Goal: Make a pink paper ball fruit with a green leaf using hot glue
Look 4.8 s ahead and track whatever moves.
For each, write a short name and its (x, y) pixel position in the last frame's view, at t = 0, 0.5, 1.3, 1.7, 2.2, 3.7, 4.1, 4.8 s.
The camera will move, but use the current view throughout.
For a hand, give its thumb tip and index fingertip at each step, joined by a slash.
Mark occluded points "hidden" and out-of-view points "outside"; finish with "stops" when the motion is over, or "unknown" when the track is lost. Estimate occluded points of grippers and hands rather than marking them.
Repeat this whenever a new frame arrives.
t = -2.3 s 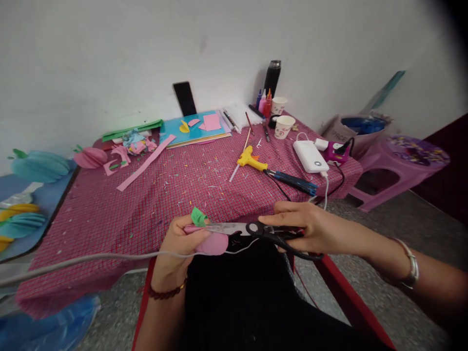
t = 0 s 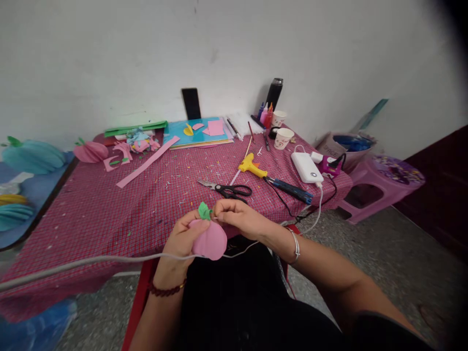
pink paper fruit with green leaf: (209, 237) (200, 214) (189, 151) (195, 153) (196, 158) (193, 164) stops
right hand: (212, 214)/(221, 220) (217, 211)/(215, 202) (197, 154)/(195, 155) (201, 158)/(200, 157) (203, 162)/(201, 160) (198, 170)/(196, 166) stops

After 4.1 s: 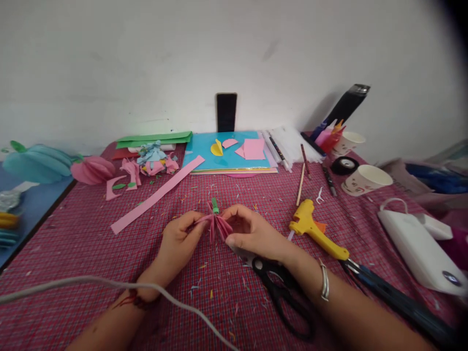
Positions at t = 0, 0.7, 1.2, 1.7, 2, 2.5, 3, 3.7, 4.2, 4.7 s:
left hand: (205, 221)/(209, 226) (203, 225)/(213, 226) (217, 235)/(217, 229) (209, 230)/(215, 228) (209, 227)/(213, 230) (220, 237)/(221, 236) (208, 222)/(205, 235) (213, 227)/(210, 238) (210, 224)/(209, 231) (214, 228)/(215, 232)
right hand: (226, 243)/(226, 225) (228, 228)/(226, 222) (232, 226)/(228, 225) (230, 227)/(227, 226) (233, 221)/(231, 206) (224, 230)/(223, 202) (228, 228)/(225, 218) (237, 209)/(241, 220) (232, 229)/(224, 216) (230, 228)/(231, 234)

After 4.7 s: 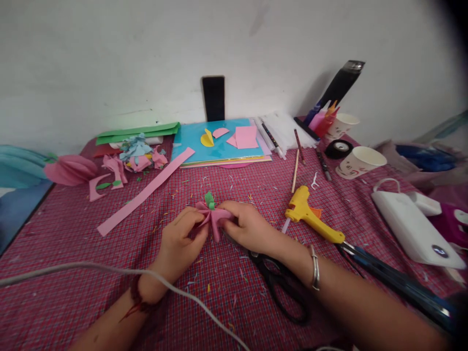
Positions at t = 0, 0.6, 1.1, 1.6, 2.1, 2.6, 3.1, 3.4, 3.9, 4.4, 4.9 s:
pink paper fruit with green leaf: (214, 215) (214, 216) (213, 213) (212, 215) (211, 214) (205, 212) (204, 215) (207, 217) (208, 215) (207, 212) (205, 211)
left hand: (207, 222)/(208, 226) (195, 214)/(191, 217) (212, 231)/(206, 231) (206, 223)/(206, 226) (197, 217)/(194, 226) (201, 220)/(203, 229) (197, 221)/(199, 231) (203, 222)/(204, 231) (197, 224)/(193, 223) (205, 225)/(209, 223) (195, 219)/(198, 232)
right hand: (224, 221)/(225, 227) (222, 217)/(221, 225) (221, 215)/(222, 221) (221, 218)/(219, 225) (221, 216)/(217, 221) (215, 225)/(213, 219) (208, 241)/(211, 214) (219, 225)/(212, 216) (220, 220)/(225, 223) (221, 222)/(212, 227) (215, 233)/(212, 219)

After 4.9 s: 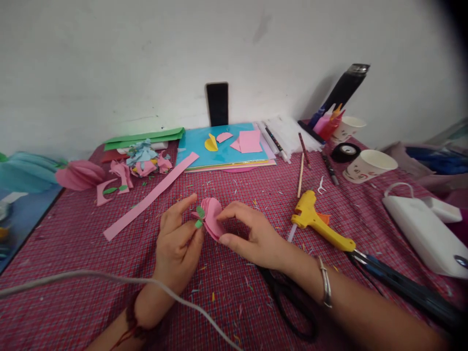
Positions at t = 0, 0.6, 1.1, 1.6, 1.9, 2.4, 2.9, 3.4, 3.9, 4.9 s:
pink paper fruit with green leaf: (209, 216) (213, 223) (214, 220) (209, 212) (212, 216) (215, 221) (217, 234) (221, 236) (216, 219) (210, 214)
left hand: (199, 224)/(202, 238) (202, 229)/(212, 228) (207, 228)/(207, 234) (199, 231)/(203, 236) (202, 228)/(208, 229) (203, 222)/(208, 226) (207, 230)/(213, 234) (213, 234)/(217, 243) (204, 221)/(207, 227) (198, 217)/(198, 220)
right hand: (219, 240)/(217, 225) (226, 227)/(222, 230) (227, 222)/(226, 229) (228, 225)/(224, 231) (227, 221)/(227, 228) (229, 216)/(231, 225) (224, 230)/(226, 239) (224, 234)/(228, 242) (229, 221)/(229, 227) (236, 215)/(226, 196)

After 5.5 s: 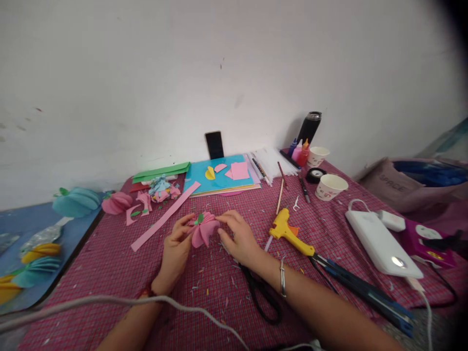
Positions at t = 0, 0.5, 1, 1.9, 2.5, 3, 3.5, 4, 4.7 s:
pink paper fruit with green leaf: (204, 229) (213, 233) (208, 232) (205, 233) (204, 232) (207, 239) (210, 241) (208, 242) (203, 234)
left hand: (197, 231)/(198, 232) (205, 240)/(208, 241) (203, 237)/(207, 235) (197, 232)/(200, 232) (196, 231)/(197, 233) (201, 236)/(204, 238) (205, 239)/(207, 242) (209, 240)/(208, 245) (196, 236)/(198, 238)
right hand: (221, 230)/(214, 221) (218, 234)/(218, 240) (216, 234)/(215, 238) (223, 228)/(217, 225) (219, 232)/(217, 229) (213, 237)/(215, 240) (215, 236)/(215, 242) (214, 240)/(213, 245) (213, 244)/(208, 242)

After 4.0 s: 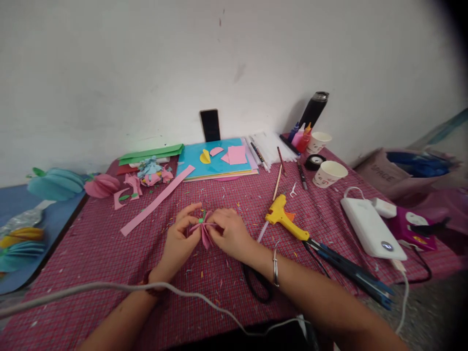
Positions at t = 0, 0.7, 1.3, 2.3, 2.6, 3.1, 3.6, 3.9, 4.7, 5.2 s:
pink paper fruit with green leaf: (203, 227) (198, 220) (196, 219) (202, 229) (205, 234) (205, 231) (207, 226) (207, 228) (205, 228) (198, 225)
black-handled scissors: (248, 271) (248, 271) (248, 271) (248, 271) (248, 271) (248, 271) (248, 271) (248, 271) (248, 271) (241, 254)
left hand: (203, 225)/(202, 231) (190, 221)/(192, 224) (187, 223)/(190, 223) (198, 226)/(196, 232) (200, 226)/(193, 237) (202, 228)/(200, 233) (192, 221)/(191, 219) (211, 235)/(206, 225) (205, 228)/(199, 219) (201, 225)/(196, 220)
right hand: (208, 225)/(208, 231) (208, 230)/(203, 228) (213, 220)/(204, 205) (207, 228)/(207, 231) (205, 224)/(207, 227) (207, 225)/(210, 229) (211, 218)/(213, 223) (212, 222)/(213, 224) (207, 225)/(210, 224) (252, 269)/(248, 246)

